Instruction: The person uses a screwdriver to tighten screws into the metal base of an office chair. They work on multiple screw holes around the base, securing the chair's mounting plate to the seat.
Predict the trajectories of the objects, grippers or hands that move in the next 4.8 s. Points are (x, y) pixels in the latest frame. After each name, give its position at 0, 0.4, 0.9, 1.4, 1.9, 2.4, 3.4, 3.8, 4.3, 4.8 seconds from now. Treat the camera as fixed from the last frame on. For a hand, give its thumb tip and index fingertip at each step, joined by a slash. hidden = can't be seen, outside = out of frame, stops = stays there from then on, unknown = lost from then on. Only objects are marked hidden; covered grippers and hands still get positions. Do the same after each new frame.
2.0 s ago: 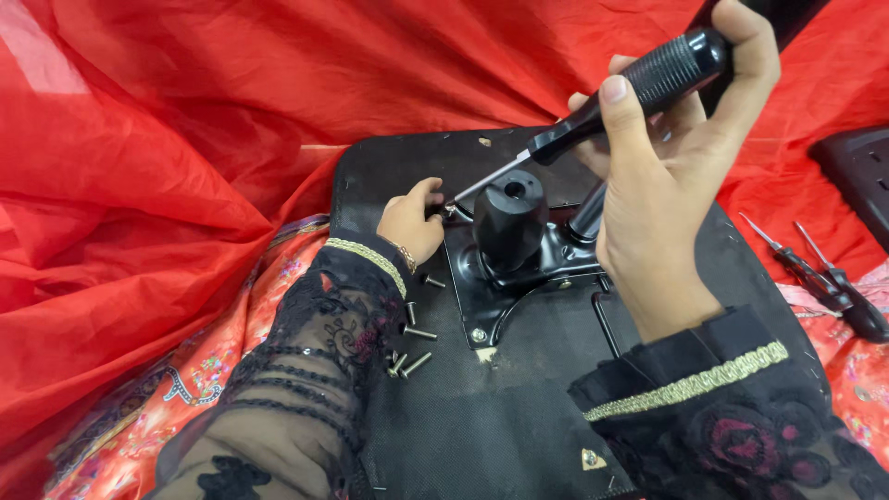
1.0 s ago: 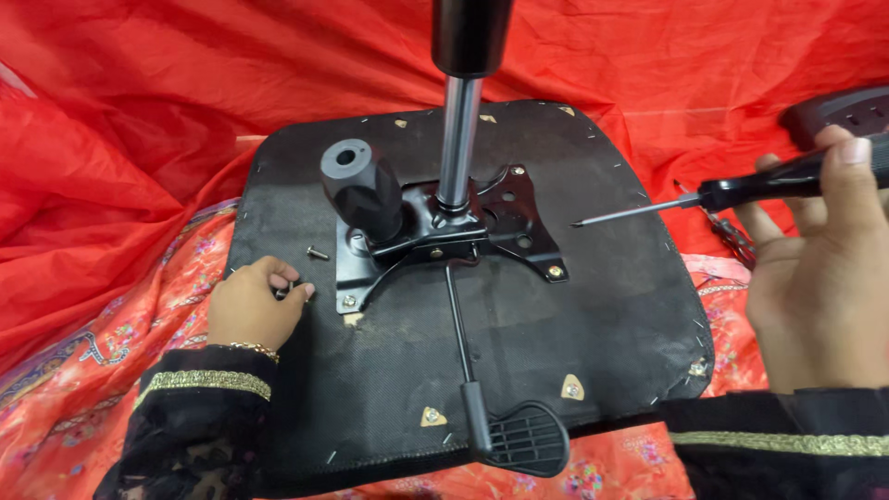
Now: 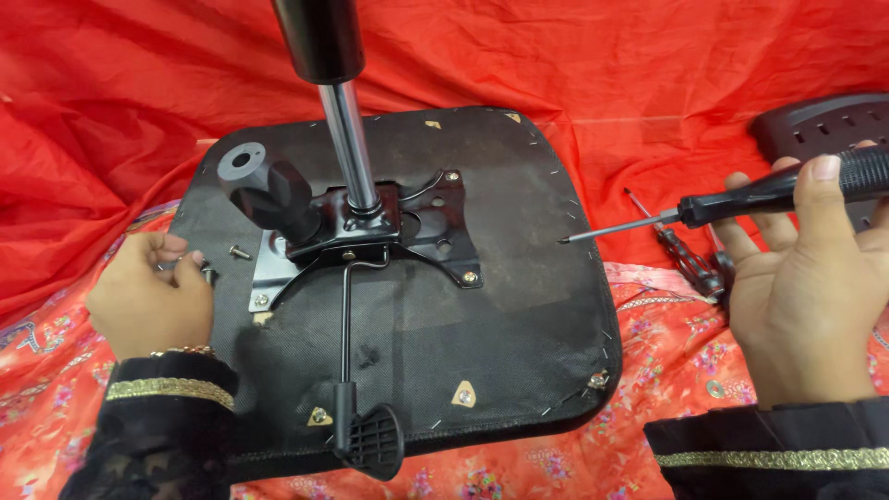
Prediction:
large black-handled screwdriver: (736, 203) (727, 193) (631, 218) (579, 242) (610, 237) (618, 236) (624, 263) (641, 230) (626, 179) (626, 131)
silver screw: hidden hidden hidden hidden hidden (574, 203) (589, 229) (604, 192) (581, 140) (538, 122)
left hand: (194, 255)/(180, 253) (395, 207)/(391, 205) (522, 191)/(511, 166) (541, 202)/(520, 185) (566, 192)/(546, 191) (638, 315)/(555, 223) (622, 366)/(584, 256) (606, 237)/(572, 225) (578, 124)/(569, 120) (548, 121)/(538, 114)
right hand: (822, 167)/(863, 156) (814, 152)/(841, 133) (599, 188)/(619, 145) (552, 211)/(538, 208) (587, 205)/(575, 221) (590, 200)/(580, 205) (598, 236)/(593, 237) (611, 200)/(609, 207) (602, 148)/(595, 151) (622, 112)/(615, 98)

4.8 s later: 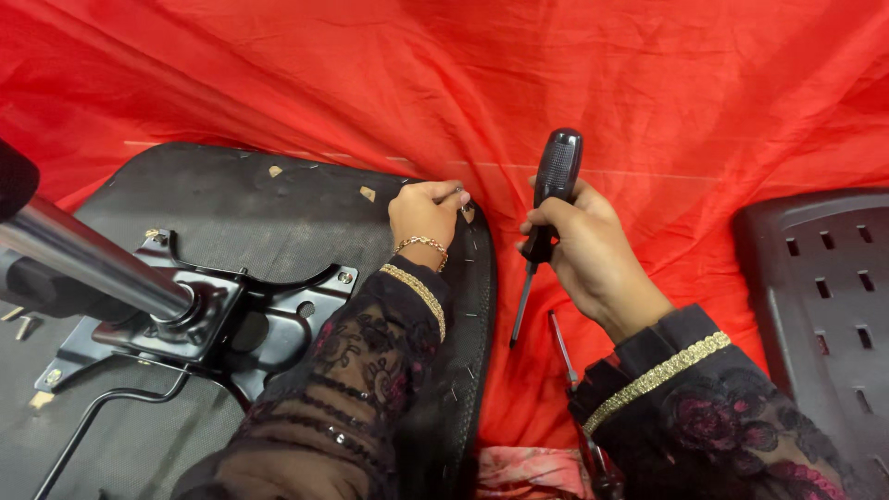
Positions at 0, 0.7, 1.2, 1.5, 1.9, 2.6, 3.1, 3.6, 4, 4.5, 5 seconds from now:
large black-handled screwdriver: (543, 232) (549, 153) (547, 109) (540, 110) (541, 107) (517, 95) (489, 145) (526, 133) (536, 132) (543, 127) (556, 112)
silver screw: (456, 192) (465, 197) (467, 198) (470, 198) (471, 196) (483, 196) (492, 196) (474, 188) (461, 181) (467, 188) (469, 193)
left hand: (467, 193)/(457, 181) (468, 202)/(466, 189) (475, 204)/(471, 187) (472, 205)/(471, 186) (467, 201)/(470, 187) (485, 203)/(481, 186) (483, 196)/(481, 188) (476, 200)/(486, 173) (459, 177)/(453, 167) (464, 189)/(472, 176) (466, 189)/(474, 178)
right hand: (538, 209)/(536, 185) (537, 139)/(566, 112) (527, 120)/(596, 54) (517, 125)/(587, 61) (516, 123)/(586, 56) (499, 113)/(544, 28) (481, 173)/(502, 130) (509, 143)/(539, 104) (518, 138)/(543, 100) (525, 132)/(555, 100) (533, 118)/(576, 81)

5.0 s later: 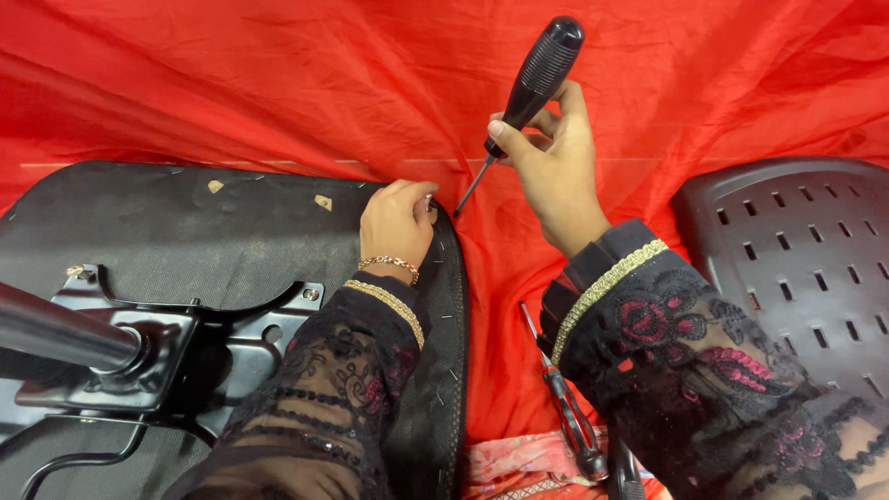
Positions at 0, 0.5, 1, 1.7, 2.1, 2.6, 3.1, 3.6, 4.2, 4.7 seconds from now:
large black-handled screwdriver: (514, 119) (513, 111) (499, 102) (465, 90) (457, 84) (456, 85) (433, 81) (459, 81) stops
left hand: (426, 199)/(433, 188) (435, 205)/(432, 189) (437, 204)/(427, 197) (440, 203)/(433, 190) (436, 204)/(435, 189) (441, 204)/(431, 191) (437, 201)/(438, 188) (440, 198)/(430, 189) (450, 199)/(437, 188) (438, 195)/(436, 182)
right hand: (494, 125)/(527, 91) (495, 114)/(535, 74) (477, 116)/(518, 59) (446, 102)/(475, 48) (443, 91)/(463, 55) (428, 87)/(456, 38) (419, 101)/(434, 67) (426, 83)/(445, 71) (414, 110)/(448, 87) (434, 105)/(444, 84)

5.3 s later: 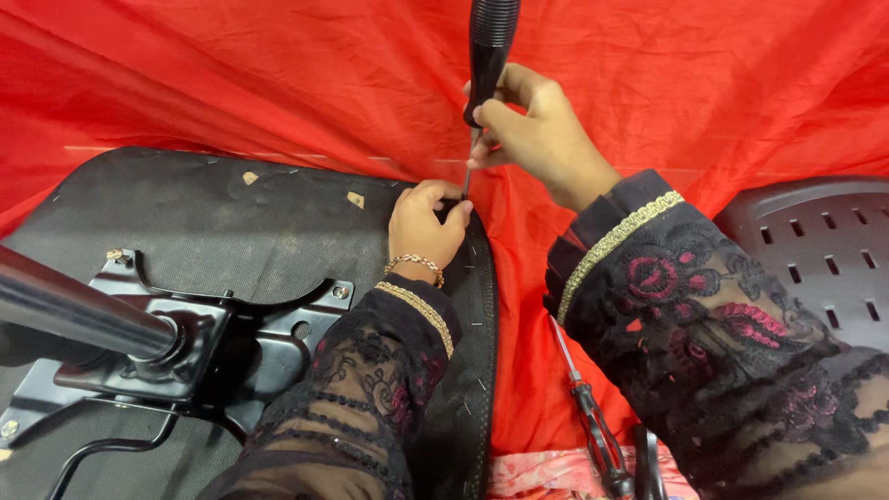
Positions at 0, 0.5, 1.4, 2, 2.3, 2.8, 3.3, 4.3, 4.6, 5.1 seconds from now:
large black-handled screwdriver: (482, 89) (473, 96) (485, 100) (490, 93) (493, 85) (468, 81) (491, 87) (458, 94) stops
left hand: (467, 205)/(459, 197) (470, 205)/(466, 195) (512, 117)/(474, 85) (511, 87)/(486, 58) (512, 92)/(480, 59) (501, 77)/(464, 44) (499, 89)/(477, 43) (481, 104)/(445, 71) (485, 110)/(448, 70) (483, 110)/(459, 87)
right hand: (478, 108)/(468, 93) (441, 128)/(479, 117) (455, 114)/(492, 103) (479, 140)/(463, 112) (478, 125)/(475, 114) (469, 135)/(468, 103) (473, 128)/(463, 98) (466, 132)/(457, 118) (467, 141)/(460, 112) (468, 139)/(461, 114)

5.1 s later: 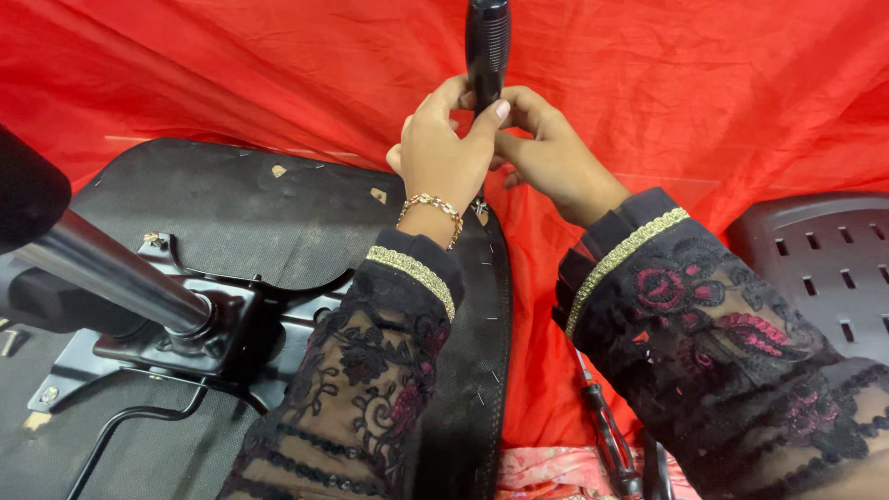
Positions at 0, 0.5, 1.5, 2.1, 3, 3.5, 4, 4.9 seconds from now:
right hand: (489, 137)/(483, 113) (492, 134)/(483, 113) (487, 141)/(479, 117) (488, 143)/(501, 130) (494, 135)/(501, 125) (492, 141)/(493, 123) (490, 141)/(487, 114) (487, 143)/(492, 120)

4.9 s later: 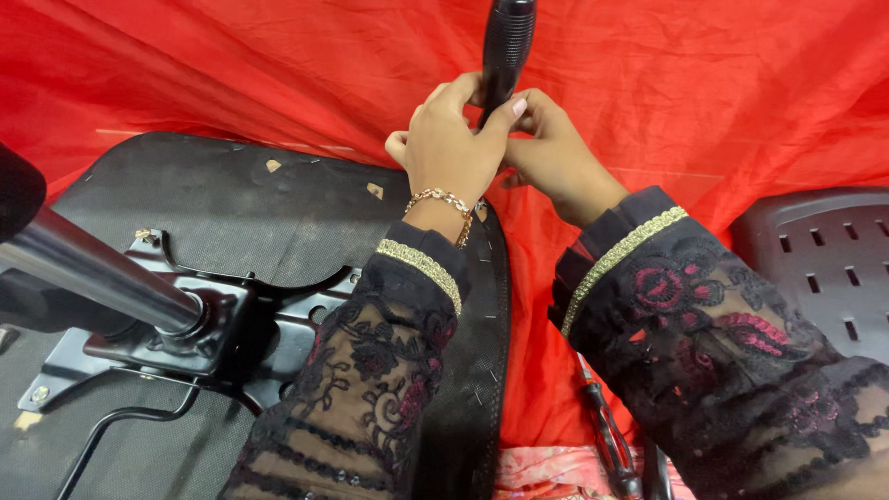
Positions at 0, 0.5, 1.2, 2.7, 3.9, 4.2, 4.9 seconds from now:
left hand: (514, 107)/(492, 90) (512, 99)/(487, 85) (502, 103)/(471, 78) (522, 104)/(492, 79) (520, 117)/(488, 97) (516, 108)/(488, 91) (517, 116)/(490, 102)

